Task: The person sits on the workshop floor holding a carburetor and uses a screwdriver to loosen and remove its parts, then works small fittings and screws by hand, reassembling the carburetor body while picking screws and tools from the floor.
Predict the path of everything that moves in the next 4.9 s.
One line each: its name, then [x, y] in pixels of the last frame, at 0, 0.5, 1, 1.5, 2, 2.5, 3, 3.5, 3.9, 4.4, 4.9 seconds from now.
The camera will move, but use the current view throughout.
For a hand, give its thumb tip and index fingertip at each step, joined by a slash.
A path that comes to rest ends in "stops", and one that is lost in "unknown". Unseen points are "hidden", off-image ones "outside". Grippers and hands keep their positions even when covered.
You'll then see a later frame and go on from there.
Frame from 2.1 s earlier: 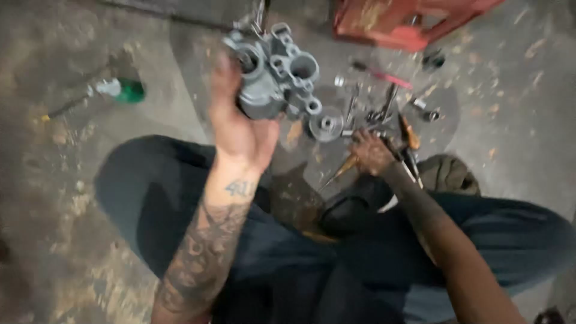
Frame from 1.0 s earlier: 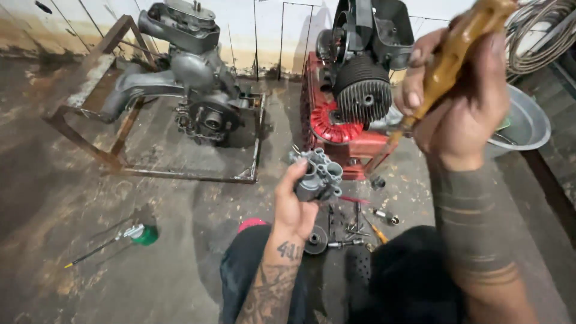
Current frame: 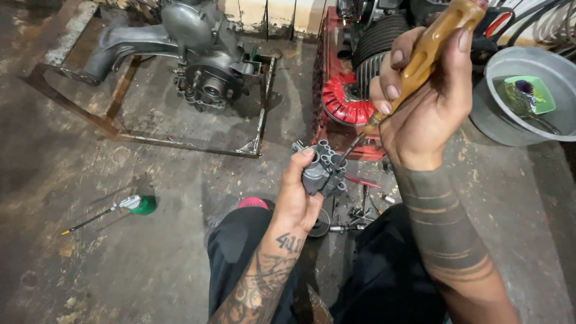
screwdriver with yellow handle: [400, 90] [400, 95] [398, 102] [394, 107] [384, 106] [392, 114] [396, 116] [383, 110] [379, 110] [378, 114] [382, 108]
right hand: [470, 42]/[413, 48] [455, 51]/[435, 25] [418, 69]/[445, 20] [430, 61]/[459, 21] [438, 59]/[437, 6] [426, 107]/[428, 24] [417, 80]/[439, 25] [391, 79]/[418, 28] [385, 79]/[417, 17] [378, 84]/[400, 29] [379, 79]/[404, 26]

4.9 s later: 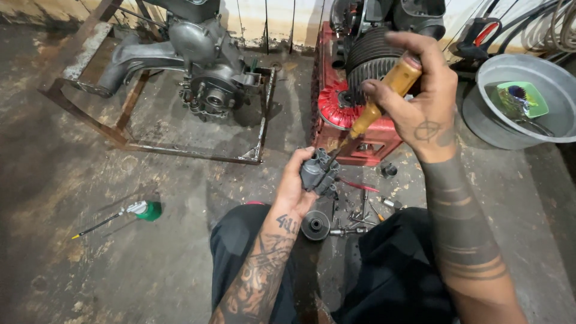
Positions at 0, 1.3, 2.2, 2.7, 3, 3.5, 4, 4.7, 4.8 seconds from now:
right hand: [368, 86]/[388, 38] [396, 86]/[401, 26] [408, 93]/[396, 40] [399, 90]/[393, 38] [405, 82]/[389, 49] [406, 96]/[385, 55] [407, 100]/[386, 52] [392, 95]/[408, 29] [373, 91]/[410, 36]

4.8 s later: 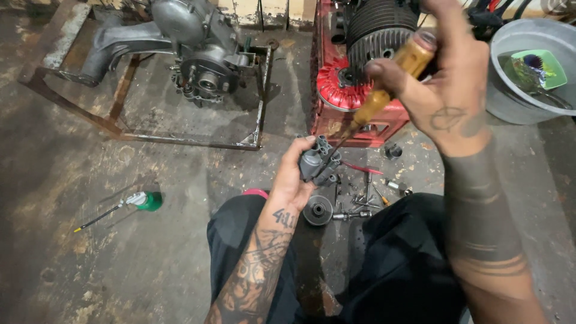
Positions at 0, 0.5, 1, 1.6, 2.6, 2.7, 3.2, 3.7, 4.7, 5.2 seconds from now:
right hand: [372, 64]/outside [391, 67]/[401, 6] [393, 72]/[402, 0] [391, 72]/[405, 10] [411, 82]/[406, 27] [395, 83]/outside [397, 85]/[407, 5] [399, 87]/[401, 18] [379, 75]/[405, 33] [423, 94]/[422, 13]

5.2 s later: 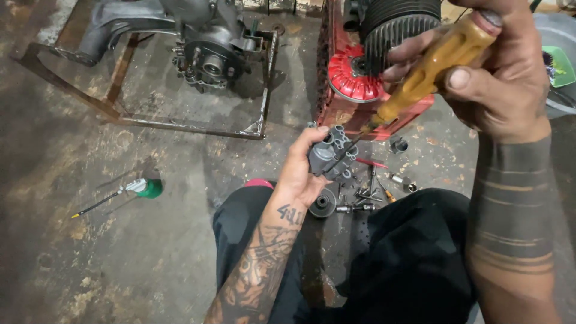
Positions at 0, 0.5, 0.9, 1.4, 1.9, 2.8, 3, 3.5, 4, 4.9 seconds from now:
grey metal carburetor: [332, 155] [329, 158] [332, 159] [336, 163] [334, 164] [326, 150] [315, 146] [260, 205] [241, 216] [249, 207]
screwdriver with yellow handle: [410, 91] [394, 93] [400, 94] [402, 103] [401, 102] [411, 75] [448, 68] [374, 184] [342, 233] [335, 230]
left hand: [320, 133]/[334, 134] [315, 135]/[330, 136] [319, 137]/[331, 140] [323, 139]/[336, 143] [321, 139]/[337, 145] [306, 125]/[331, 128] [280, 124]/[312, 123] [231, 183]/[253, 179] [220, 198]/[236, 195] [229, 193]/[247, 189]
right hand: [451, 86]/outside [403, 58]/[443, 0] [444, 91]/[438, 1] [433, 97]/[446, 15] [425, 95]/[448, 15] [454, 35]/outside [504, 24]/outside [328, 239]/[324, 235] [319, 251]/[318, 249] [350, 184]/[355, 175]

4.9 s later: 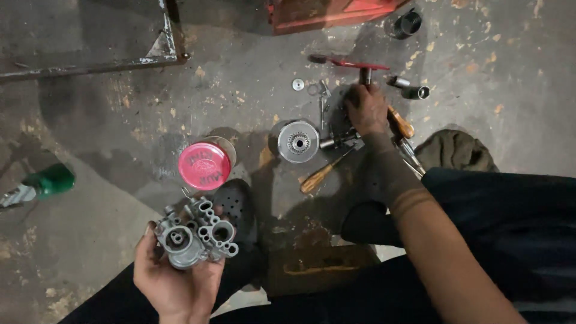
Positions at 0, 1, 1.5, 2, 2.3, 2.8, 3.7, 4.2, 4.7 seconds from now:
grey metal carburetor: [195, 234] outside outside [279, 301] outside outside outside outside outside
left hand: [152, 228]/[183, 203] [259, 319]/[309, 276] outside/[185, 312] [177, 294]/[247, 229] outside outside outside/[125, 275] outside/[254, 305] outside/[238, 301]
right hand: [348, 103]/[354, 89] outside outside outside unknown

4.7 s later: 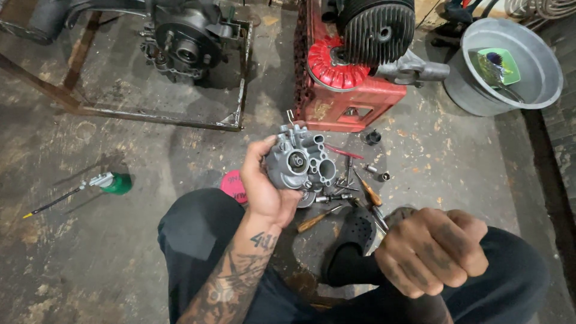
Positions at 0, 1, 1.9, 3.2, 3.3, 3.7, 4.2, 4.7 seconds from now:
grey metal carburetor: [300, 160] [268, 152] [321, 184] [329, 191] [327, 191] [318, 188] [315, 186] [299, 185]
small round mesh filter: hidden hidden [344, 182] [348, 191] [346, 191] [332, 183] [322, 177] hidden
left hand: [268, 141]/[298, 126] [233, 138]/[266, 124] [302, 155]/[316, 151] [311, 158]/[324, 162] [311, 159]/[325, 161] [298, 157]/[318, 161] [299, 172]/[310, 161] [287, 186]/[283, 152]
right hand: [463, 253]/[476, 265] [346, 273]/[349, 276] [351, 189]/[356, 168] [347, 199]/[347, 183] [346, 200]/[347, 184] [337, 192]/[332, 176] [324, 184]/[318, 165] [302, 184]/[296, 167]

